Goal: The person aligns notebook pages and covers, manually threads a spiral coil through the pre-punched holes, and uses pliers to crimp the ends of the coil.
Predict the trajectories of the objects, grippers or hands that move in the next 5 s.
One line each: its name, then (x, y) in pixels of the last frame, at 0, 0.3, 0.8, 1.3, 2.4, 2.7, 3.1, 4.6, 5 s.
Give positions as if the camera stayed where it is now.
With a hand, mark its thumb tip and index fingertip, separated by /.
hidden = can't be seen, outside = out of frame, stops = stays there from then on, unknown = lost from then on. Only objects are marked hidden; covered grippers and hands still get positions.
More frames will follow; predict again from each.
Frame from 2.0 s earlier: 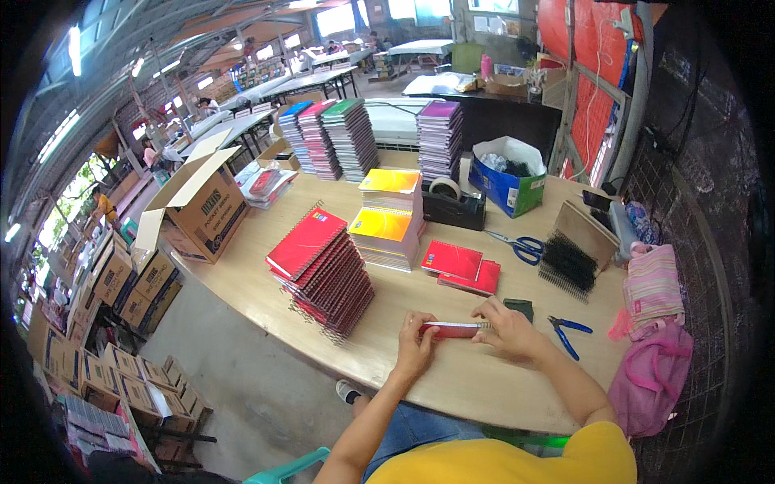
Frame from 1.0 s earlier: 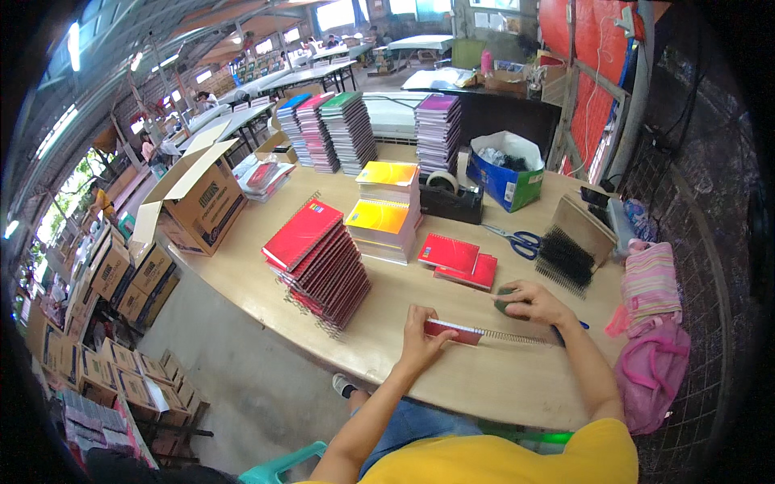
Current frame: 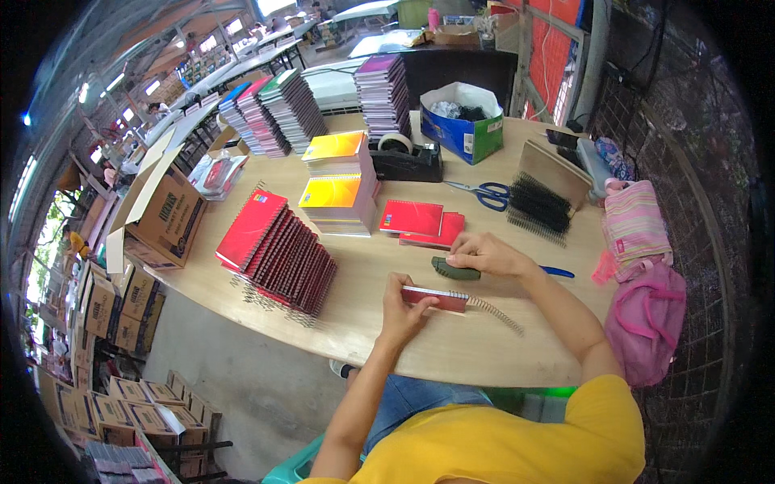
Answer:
red notebook: (435, 300) (434, 298) (436, 301) (440, 302) (421, 295) (417, 285) (408, 297) (259, 224) (249, 229)
dark green rubber pad: (454, 269) (468, 275) (447, 290) (442, 285) (442, 282) stops
blue-handled pliers: (552, 272) (552, 272) (552, 272) (552, 272) (538, 276) (504, 263) (335, 266) (518, 293) (534, 294)
black spiral coil: (484, 306) (487, 307) (475, 307) (461, 302) (431, 278) (423, 269) (410, 277) (241, 209) (236, 214)
left hand: (438, 296)/(412, 286) (436, 296)/(410, 286) (438, 301)/(413, 288) (415, 295)/(408, 287) (390, 282)/(381, 256) (388, 275)/(363, 244) (380, 282)/(342, 245) (227, 242)/(223, 228) (396, 228)/(382, 211)
right hand: (453, 256)/(450, 264) (461, 269)/(453, 277) (442, 288)/(450, 285) (435, 283)/(444, 283) (537, 290)/(546, 265) (507, 269)/(511, 239) (401, 257)/(385, 249) (517, 296)/(531, 266) (449, 296)/(460, 257)

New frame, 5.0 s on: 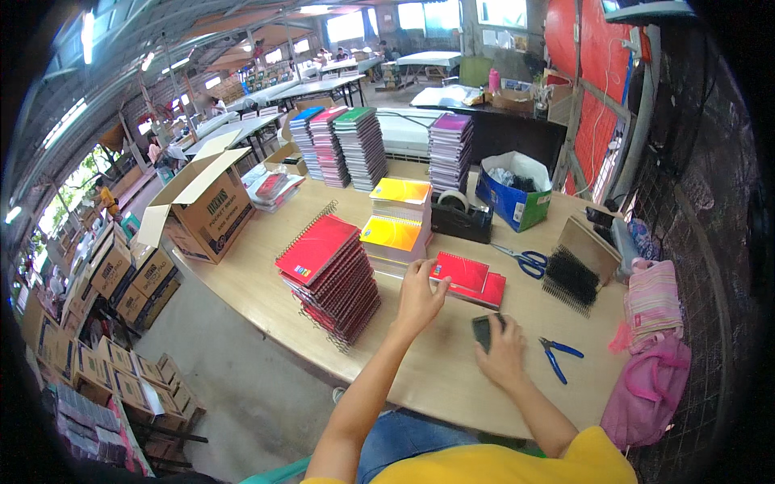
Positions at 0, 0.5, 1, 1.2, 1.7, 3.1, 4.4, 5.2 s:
red notebook: (460, 271) (454, 267) (437, 336) (442, 341) (449, 337) stops
dark green rubber pad: (487, 330) (542, 315) stops
black spiral coil: hidden hidden (563, 283) (520, 319) (477, 331) (490, 333) stops
left hand: (446, 278)/(435, 261) (436, 268)/(427, 244) (414, 342)/(411, 320) (423, 343)/(423, 321) (447, 338)/(440, 324) (442, 337)/(433, 330) (453, 336)/(432, 326) (453, 337)/(435, 327)
right hand: (477, 349)/(494, 315) (549, 296)/(557, 286) (564, 279)/(567, 268) (499, 330)/(506, 309) (463, 329)/(464, 329) (481, 338)/(478, 331) stops

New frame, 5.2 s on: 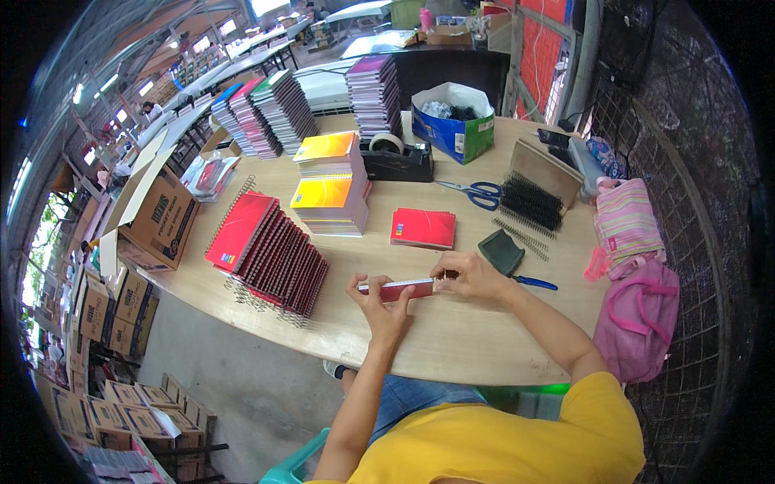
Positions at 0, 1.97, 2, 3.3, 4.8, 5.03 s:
red notebook: (402, 290) (406, 291) (406, 291) (417, 302) (440, 307) (440, 310)
dark green rubber pad: (500, 252) (500, 252) (500, 252) (447, 287) (431, 290) (432, 286)
black spiral coil: (446, 276) (435, 281) (433, 282) (464, 306) (451, 304) (451, 306)
left hand: (411, 288)/(388, 281) (417, 289)/(395, 284) (416, 289)/(395, 284) (422, 302)/(403, 290) (414, 301)/(408, 289) (418, 301)/(405, 285)

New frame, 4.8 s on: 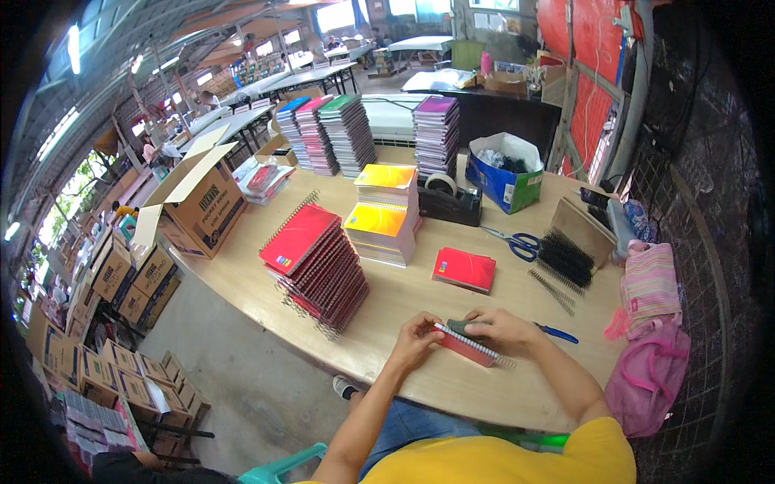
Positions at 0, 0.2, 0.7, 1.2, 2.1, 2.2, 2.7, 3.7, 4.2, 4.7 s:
red notebook: (466, 346) (467, 349) (464, 338) (457, 335) (445, 344) (444, 344) (435, 337) (444, 340) (344, 272) (350, 226)
dark green rubber pad: (463, 328) (464, 325) (506, 287) stops
blue-handled pliers: (555, 333) (555, 333) (555, 333) (555, 333) (544, 340) (547, 324) (451, 291) (453, 307) (533, 339) (538, 344)
black spiral coil: (477, 345) (477, 347) (476, 330) (451, 313) (459, 331) (457, 329) (446, 324) (457, 324) (366, 262) (390, 245)
left hand: (444, 336)/(440, 324) (447, 337)/(438, 320) (443, 325)/(433, 312) (444, 317)/(440, 309) (425, 327)/(426, 318) (425, 327)/(427, 317) (413, 319)/(418, 307) (422, 317)/(419, 310) (318, 236)/(318, 218) (234, 205)/(247, 190)
right hand: (468, 329)/(465, 329) (470, 323)/(464, 323) (491, 300)/(494, 280) (453, 318)/(456, 309) (545, 349)/(557, 331) (541, 335)/(553, 316) (459, 306)/(452, 273) (459, 325)/(455, 301) (532, 349)/(537, 328) (360, 200)/(371, 177)

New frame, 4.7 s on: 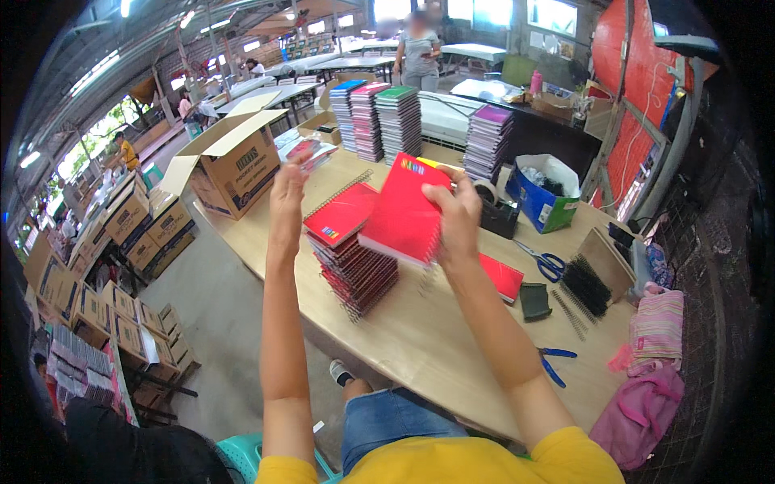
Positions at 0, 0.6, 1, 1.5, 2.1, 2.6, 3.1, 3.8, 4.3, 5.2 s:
red notebook: (406, 211) (349, 212) stops
red notebook: (501, 276) (501, 276) (501, 276) (483, 272) (475, 338) (479, 358) (474, 367) (495, 334) (490, 335) (474, 330)
black spiral coil: (438, 236) (362, 227) stops
black spiral coil: hidden hidden hidden hidden (575, 302) (508, 348) (492, 345) (526, 333) (511, 357) (514, 327)
left hand: (295, 164)/(307, 154) (310, 200)/(320, 199) (389, 296)/(385, 276) (467, 262)/(459, 255) (445, 328)/(457, 314) (468, 378)/(457, 346) (462, 385)/(453, 353) (479, 334)/(489, 316) (484, 337)/(485, 328) (466, 327)/(461, 320)
right hand: (424, 187)/(435, 168) (378, 181)/(384, 191) (471, 284)/(485, 267) (560, 349)/(575, 331) (578, 299)/(580, 296) (489, 359)/(504, 345) (488, 359)/(499, 347) (515, 326)/(514, 331) (514, 327)/(506, 333) (512, 331)/(511, 325)

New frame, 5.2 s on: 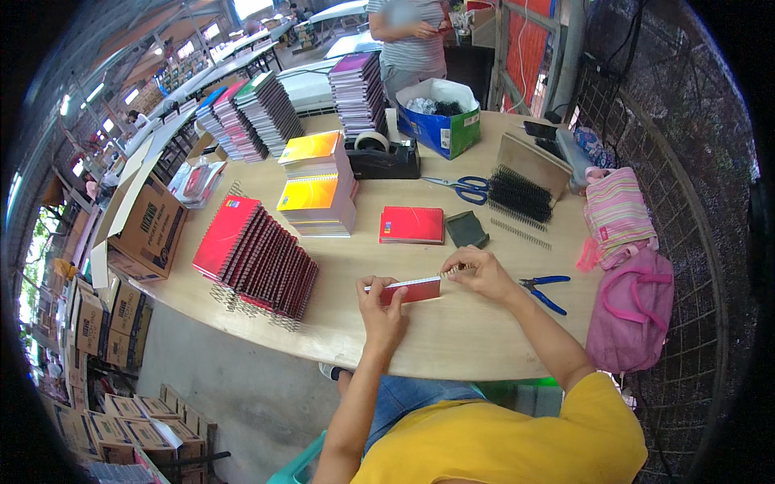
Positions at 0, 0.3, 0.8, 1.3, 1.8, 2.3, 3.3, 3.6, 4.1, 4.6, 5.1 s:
red notebook: (412, 290) (410, 290) (411, 292) (409, 294) (410, 294) (416, 298) (421, 300) (422, 305) (415, 298) (397, 305) (405, 308)
dark green rubber pad: (466, 230) (466, 230) (466, 230) (466, 230) (461, 241) (445, 265) (410, 276) (408, 276) stops
blue-handled pliers: (541, 289) (541, 289) (541, 289) (541, 289) (541, 289) (541, 289) (541, 289) (541, 289) (537, 289) (471, 272) (393, 267)
black spiral coil: (453, 271) (456, 274) (447, 280) (437, 287) (465, 280) (468, 286) (440, 291) (436, 299) (426, 282) (406, 286) (412, 289)
left hand: (403, 290)/(395, 285) (404, 288)/(392, 285) (403, 291)/(393, 287) (403, 291)/(393, 288) (409, 293)/(389, 288) (415, 295)/(390, 288) (392, 297)/(383, 284) (395, 292)/(378, 277) (387, 287)/(370, 260) (372, 293)/(362, 270) (378, 293)/(362, 269)
right hand: (452, 276)/(448, 270) (449, 282)/(445, 275) (439, 287)/(437, 277) (432, 306)/(425, 277) (465, 254)/(451, 233) (441, 268)/(429, 267) (415, 273)/(414, 268) (411, 267)/(405, 270) (535, 302)/(536, 275) (478, 276)/(475, 250) (417, 282)/(396, 260)

